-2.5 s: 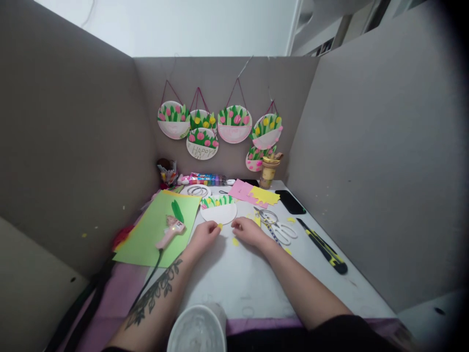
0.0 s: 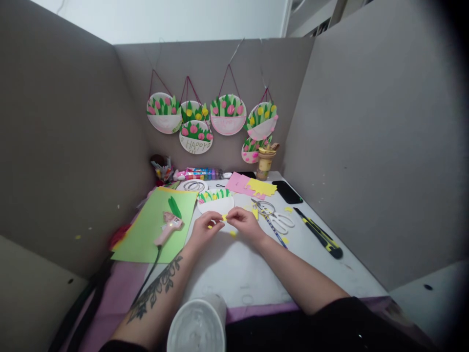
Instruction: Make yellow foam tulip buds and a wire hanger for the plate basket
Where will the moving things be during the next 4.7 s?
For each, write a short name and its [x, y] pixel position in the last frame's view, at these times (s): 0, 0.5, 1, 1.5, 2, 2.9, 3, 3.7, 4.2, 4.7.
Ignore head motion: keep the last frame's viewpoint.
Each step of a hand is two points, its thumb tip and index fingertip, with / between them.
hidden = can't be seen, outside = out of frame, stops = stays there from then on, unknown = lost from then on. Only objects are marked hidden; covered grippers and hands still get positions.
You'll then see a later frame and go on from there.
left hand: [223, 223]/[221, 221] [221, 221]/[221, 221] [221, 220]/[219, 220] [222, 220]/[221, 220] [221, 220]/[220, 220] [222, 220]/[218, 223] [221, 219]/[213, 221] [221, 221]/[212, 224] [216, 217]/[206, 217] [220, 217]/[208, 215]
right hand: [228, 220]/[228, 219] [227, 219]/[227, 218] [226, 219]/[227, 219] [226, 219]/[229, 220] [225, 219]/[227, 220] [226, 219]/[228, 220] [227, 218]/[230, 217] [227, 220]/[227, 213] [231, 216]/[228, 210] [228, 217]/[230, 220]

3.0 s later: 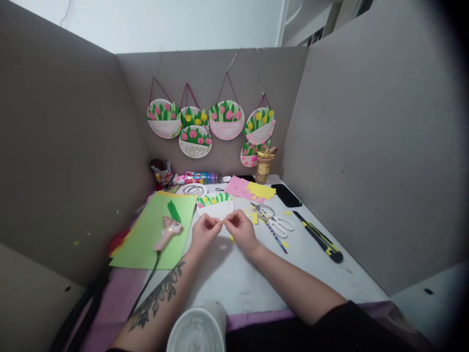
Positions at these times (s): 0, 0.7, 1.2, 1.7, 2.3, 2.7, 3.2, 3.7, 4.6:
small yellow foam petal: [223, 222] [223, 224] [220, 220] [222, 221] [221, 226] [220, 226] [223, 225] [212, 219] [234, 222]
left hand: [221, 223]/[213, 225] [220, 225]/[212, 228] [216, 221]/[205, 221] [220, 221]/[208, 219] [224, 230]/[218, 223] [219, 222]/[220, 224] [220, 223]/[219, 226] [209, 218]/[209, 221] [211, 231]/[210, 236]
right hand: [226, 222]/[229, 221] [227, 225]/[226, 217] [231, 220]/[228, 214] [227, 221]/[230, 224] [226, 225]/[225, 227] [223, 226]/[224, 229] [228, 229]/[229, 230] [230, 225]/[230, 227] [241, 217]/[237, 217]

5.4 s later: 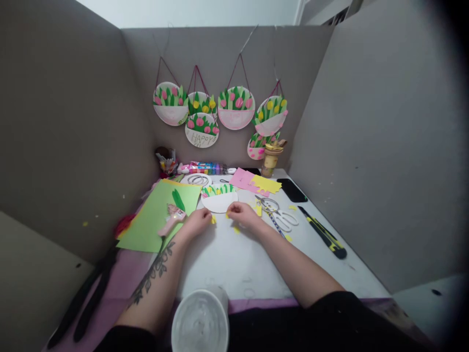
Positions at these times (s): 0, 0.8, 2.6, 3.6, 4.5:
small yellow foam petal: [228, 216] [223, 227] [220, 228] stops
yellow foam tulip bud: [213, 221] [220, 228] [220, 228] [221, 229] [221, 232]
left hand: [211, 216]/[210, 221] [217, 222]/[216, 227] [213, 223]/[217, 224] [216, 227]/[219, 226] [217, 227]/[217, 223]
right hand: [229, 216]/[228, 216] [229, 223]/[223, 223] [232, 234]/[231, 238] [232, 241]/[226, 242] [232, 233]/[223, 230]

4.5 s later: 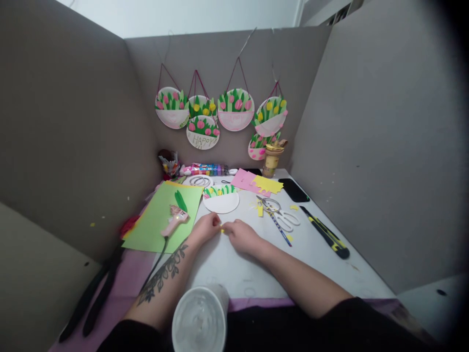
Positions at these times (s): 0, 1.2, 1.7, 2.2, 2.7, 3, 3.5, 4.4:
small yellow foam petal: hidden [239, 228] [231, 218] [230, 215] stops
left hand: [218, 228]/[218, 224] [219, 227]/[219, 224] [228, 219]/[227, 222] [227, 217]/[226, 222] [225, 214]/[226, 215] stops
right hand: [233, 233]/[225, 230] [242, 233]/[237, 226] [228, 223]/[231, 216] [228, 220]/[232, 214] [232, 217]/[230, 216] [230, 216]/[230, 215] stops

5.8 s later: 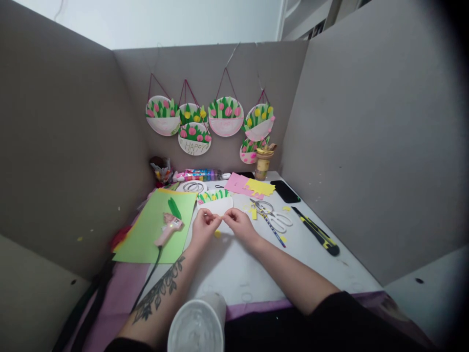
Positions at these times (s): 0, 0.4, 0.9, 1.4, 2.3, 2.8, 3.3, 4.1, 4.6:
small yellow foam petal: [221, 218] [221, 216] [221, 218] [227, 221] [220, 232] [220, 234] [219, 233] hidden hidden
left hand: [222, 218]/[211, 217] [220, 216]/[212, 215] [219, 219]/[213, 213] [215, 224]/[217, 222] [215, 235]/[214, 236] [215, 235]/[214, 236] [215, 235]/[214, 236] [215, 236]/[216, 235] [215, 237]/[218, 234]
right hand: [224, 217]/[227, 221] [226, 214]/[226, 214] [229, 215]/[225, 208] [228, 218]/[229, 219] [224, 231]/[221, 228] [223, 232]/[221, 229] [223, 233]/[221, 228] [223, 233]/[220, 231] [223, 233]/[221, 232]

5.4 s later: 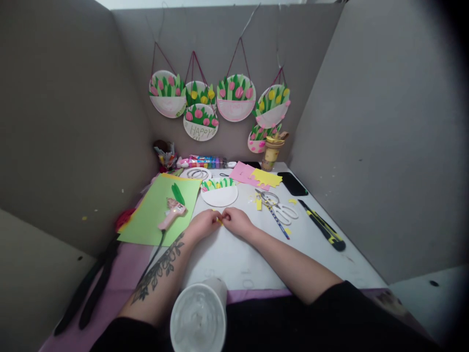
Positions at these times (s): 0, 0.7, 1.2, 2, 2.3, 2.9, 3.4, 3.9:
left hand: [219, 223]/[222, 222] [219, 221]/[219, 220] [219, 222]/[219, 221] [219, 221]/[218, 221] [219, 221]/[218, 220] [215, 216]/[214, 215] [200, 197]/[200, 197] [177, 190]/[173, 189]
right hand: [225, 220]/[224, 221] [225, 221]/[224, 221] [226, 221]/[224, 220] [226, 221]/[225, 220] [226, 221]/[225, 219] [230, 213]/[229, 211] [231, 214]/[229, 210] [234, 208]/[233, 206]

